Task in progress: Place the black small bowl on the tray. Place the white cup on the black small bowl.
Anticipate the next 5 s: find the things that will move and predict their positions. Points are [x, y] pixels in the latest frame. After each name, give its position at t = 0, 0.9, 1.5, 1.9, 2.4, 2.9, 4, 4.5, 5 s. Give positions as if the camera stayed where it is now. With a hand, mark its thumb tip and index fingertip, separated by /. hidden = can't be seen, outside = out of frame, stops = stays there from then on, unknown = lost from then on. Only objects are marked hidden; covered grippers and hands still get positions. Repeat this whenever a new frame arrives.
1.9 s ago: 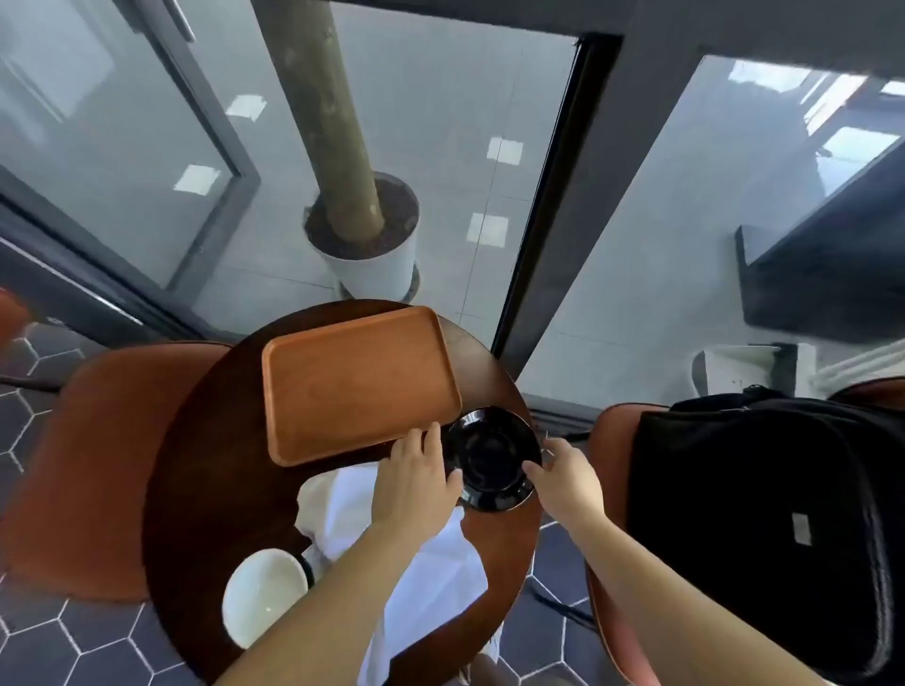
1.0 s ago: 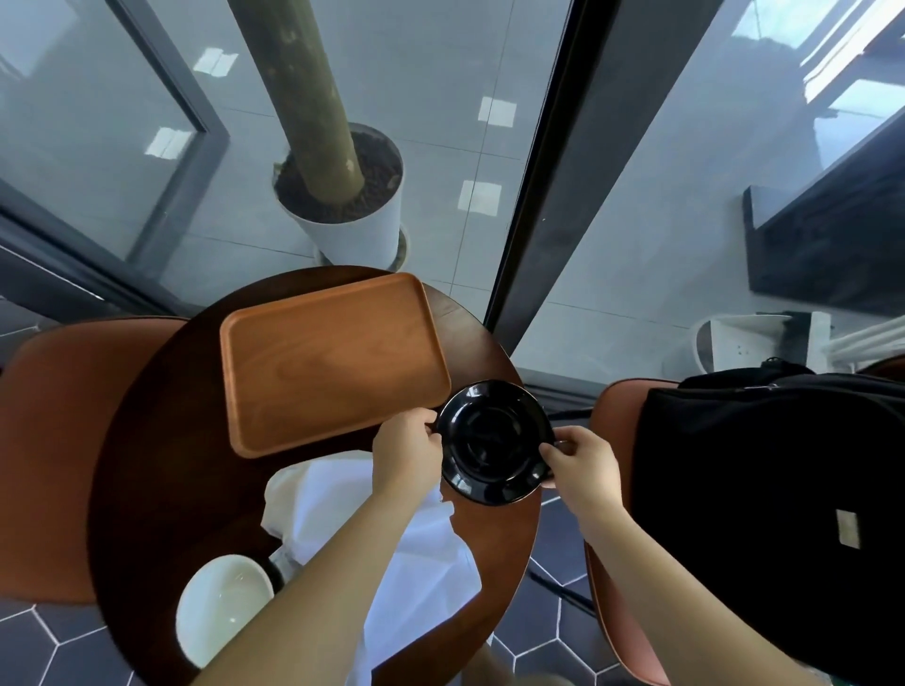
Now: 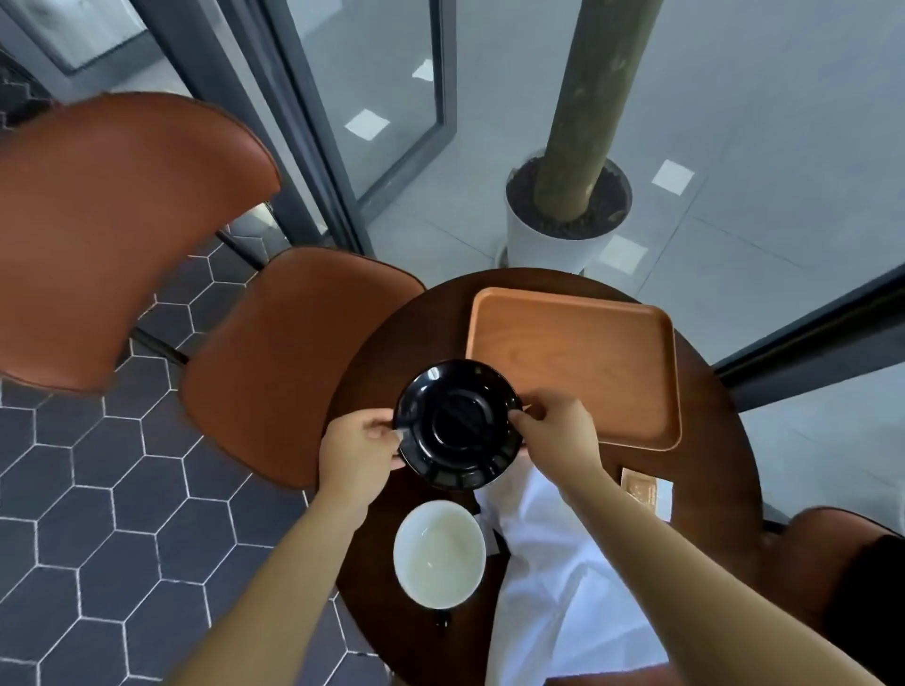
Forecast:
black saucer: [458, 424] [396, 391] [392, 380] [397, 376] [388, 397] stops
white cup with black exterior: [440, 554] [440, 554] [440, 554] [440, 554] [440, 554] [440, 554] [440, 554] [436, 548] [432, 517]
left hand: [396, 434]/[400, 415] [344, 415]/[346, 397] [352, 400]/[357, 378] [349, 396]/[365, 374] [359, 439]/[354, 412] [390, 517]/[373, 477] [392, 524]/[373, 477] [390, 507]/[371, 476] [395, 498]/[367, 455]
right hand: [515, 416]/[504, 408] [452, 373]/[448, 372] [456, 372]/[448, 371] [460, 372]/[452, 370] [456, 393]/[453, 381] [476, 542]/[475, 552] [432, 609]/[444, 626] [433, 602]/[445, 628] [430, 577]/[440, 600]

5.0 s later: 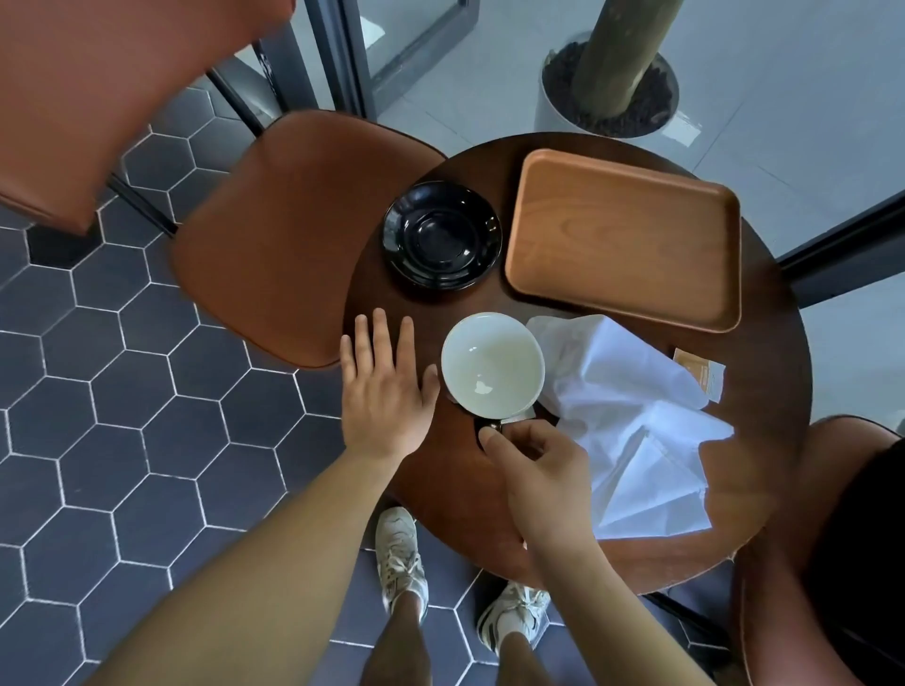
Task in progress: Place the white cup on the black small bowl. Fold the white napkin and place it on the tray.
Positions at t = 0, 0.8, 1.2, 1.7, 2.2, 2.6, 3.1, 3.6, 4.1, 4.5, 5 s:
white cup with black exterior: [492, 366] [462, 216] [452, 212] [449, 216] stops
white cloth napkin: [629, 421] [629, 421] [629, 421] [629, 421] [629, 421] [629, 421] [629, 421] [629, 421] [629, 421] [629, 421] [600, 437]
left hand: [431, 368]/[400, 321] [426, 367]/[400, 322] [426, 366]/[400, 322] [426, 366]/[400, 322] [425, 363]/[401, 327] [426, 263]/[401, 252] [416, 261]/[412, 259] [409, 258]/[402, 253] [408, 270]/[402, 262] [447, 355]/[448, 338] [545, 335]/[543, 326]
right hand: [484, 431]/[494, 454] [469, 261]/[473, 284] [453, 253]/[458, 272] [444, 267]/[452, 267] [444, 270]/[443, 272] [481, 221]/[490, 213] [480, 228]/[488, 221] [481, 234]/[489, 226] [466, 343]/[459, 337] [556, 340]/[545, 327] [687, 398]/[690, 377]

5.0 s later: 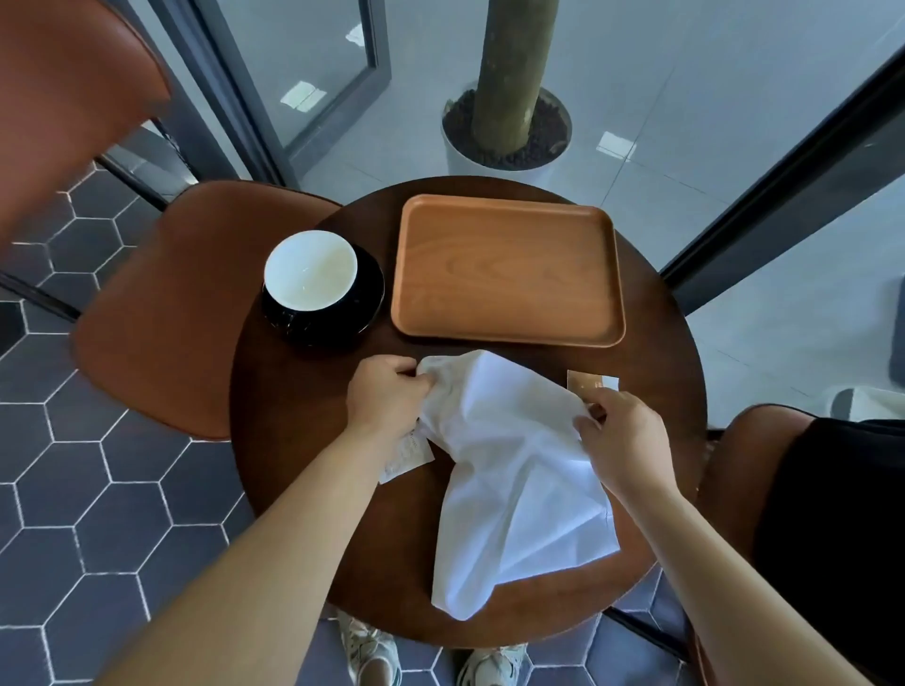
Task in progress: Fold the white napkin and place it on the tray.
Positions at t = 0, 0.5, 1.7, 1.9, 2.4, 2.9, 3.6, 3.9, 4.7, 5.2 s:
white cloth napkin: [512, 467] [624, 388] [568, 371] [564, 374] [564, 371] [571, 371] [555, 394] [557, 397] [533, 406] [549, 456]
left hand: [430, 374]/[430, 364] [500, 307]/[494, 310] [458, 421]/[450, 416] [507, 445]/[494, 438] [538, 452]/[536, 443] [567, 444]/[567, 413] [443, 542]/[411, 539] [432, 520]/[427, 534] [359, 496]/[352, 496] [383, 564]/[376, 536]
right hand: [580, 415]/[582, 394] [765, 295]/[759, 283] [688, 404]/[706, 392] [679, 444]/[700, 423] [696, 422]/[696, 435] [724, 422]/[717, 427] [725, 455]/[719, 458] [723, 452]/[718, 457] [688, 472]/[686, 472] [734, 528]/[764, 476]

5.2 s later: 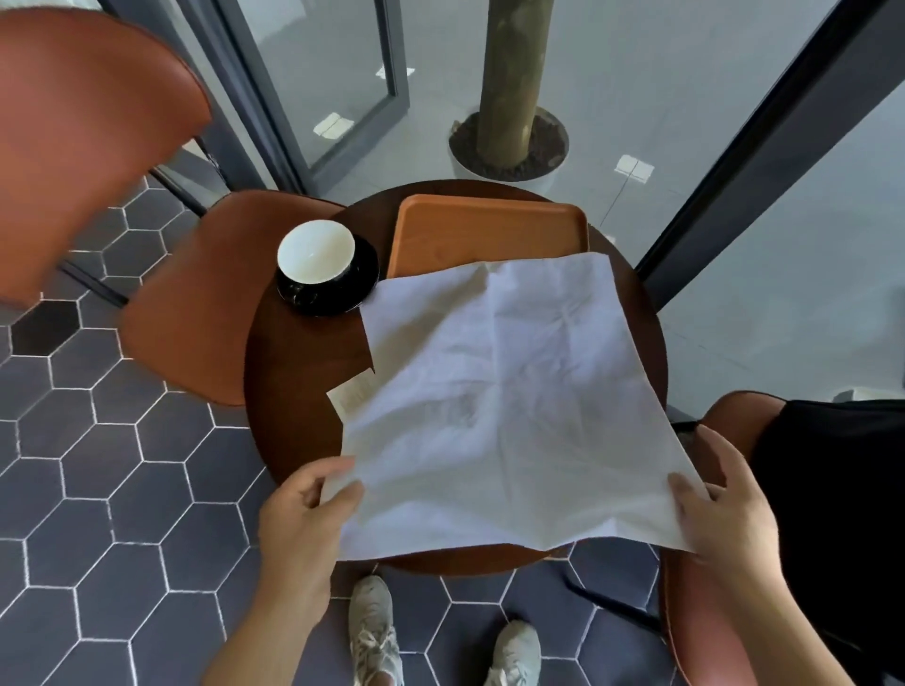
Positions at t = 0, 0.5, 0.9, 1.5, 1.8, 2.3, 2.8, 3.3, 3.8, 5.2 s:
white cloth napkin: [505, 400] [513, 421] [511, 436] [508, 397] [511, 398] [518, 416] [519, 408] [495, 369] stops
left hand: [361, 489]/[355, 463] [365, 531]/[371, 520] [355, 523]/[362, 499] [366, 534]/[369, 501] [340, 522]/[365, 506] [358, 532]/[378, 512] [346, 471]/[363, 461] [333, 362]/[347, 370] [349, 342]/[352, 366] [391, 456]/[345, 460]
right hand: [675, 474]/[703, 428] [699, 468]/[703, 461] [687, 471]/[686, 469] [718, 428]/[707, 435] [751, 424]/[745, 420] [749, 412]/[747, 409] [711, 372]/[704, 377] [638, 280]/[640, 296] [619, 292]/[627, 310] [631, 389]/[651, 366]

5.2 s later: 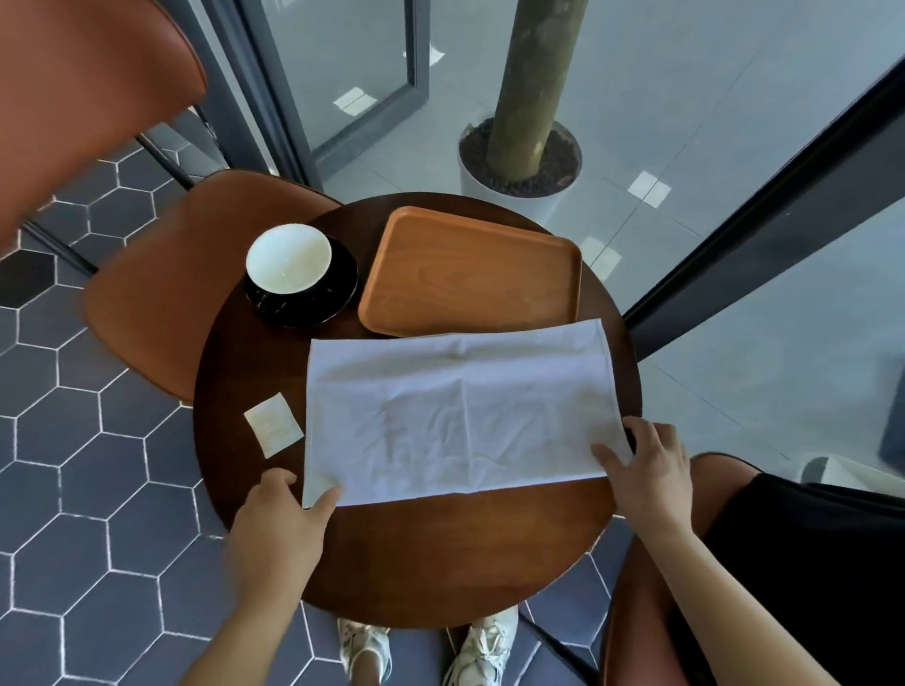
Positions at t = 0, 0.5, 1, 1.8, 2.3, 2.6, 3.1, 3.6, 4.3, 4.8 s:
white cloth napkin: [464, 413] [460, 415] [462, 415] [494, 408] [509, 385] [522, 381] [543, 389] [545, 398] stops
left hand: [338, 488]/[290, 485] [320, 483]/[304, 492] [323, 481]/[317, 470] [438, 448]/[442, 424] [530, 443]/[530, 422] [574, 436]/[579, 418] [620, 441]/[631, 428] [630, 452]/[637, 448] [594, 438]/[587, 415] [545, 407]/[515, 352]
right hand: [599, 447]/[624, 424] [579, 462]/[576, 439] [561, 454]/[566, 424] [411, 344]/[432, 339] [501, 322]/[502, 332] [544, 317]/[542, 329] [593, 331]/[587, 345] [601, 342]/[601, 344] [614, 354]/[622, 340] [575, 408]/[599, 364]

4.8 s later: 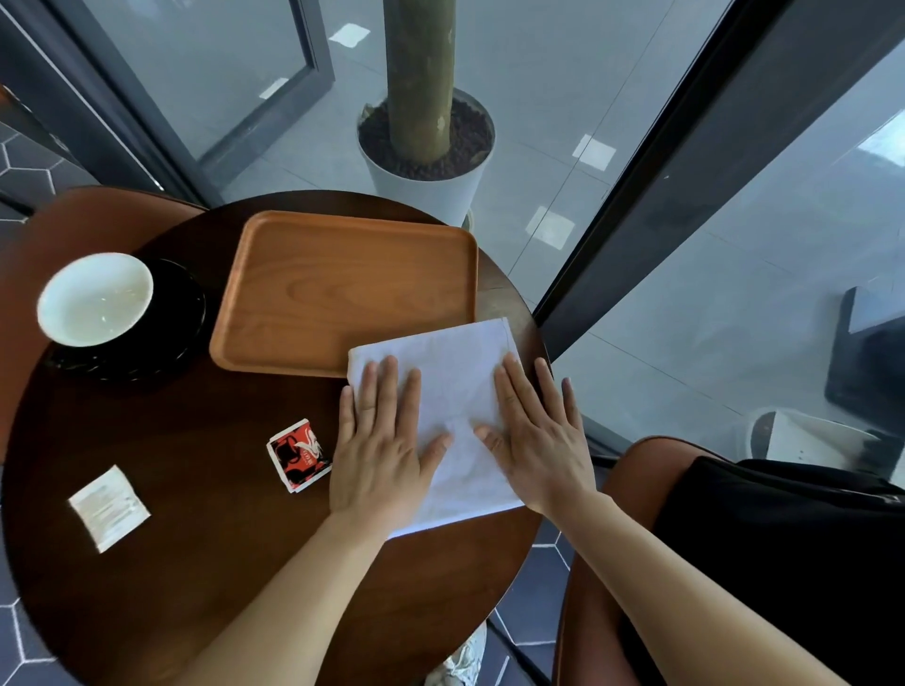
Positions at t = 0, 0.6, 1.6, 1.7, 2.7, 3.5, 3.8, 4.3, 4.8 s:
white cloth napkin: [444, 421] [443, 425] [345, 509] [334, 522] [341, 481] [345, 477] [337, 476] [336, 476] [326, 481]
left hand: [444, 431]/[406, 370] [396, 509]/[365, 469] [225, 611]/[243, 581] [214, 651]/[237, 608] [234, 467]/[236, 465] [246, 455]/[234, 446] [319, 479]/[303, 422] [302, 492]/[255, 440] [262, 504]/[236, 496]
right hand: [479, 426]/[506, 368] [503, 477]/[516, 445] [472, 552]/[446, 535] [471, 564]/[440, 548] [426, 436]/[430, 431] [421, 415]/[438, 409] [353, 475]/[363, 421] [355, 483]/[376, 414] [323, 468]/[332, 432]

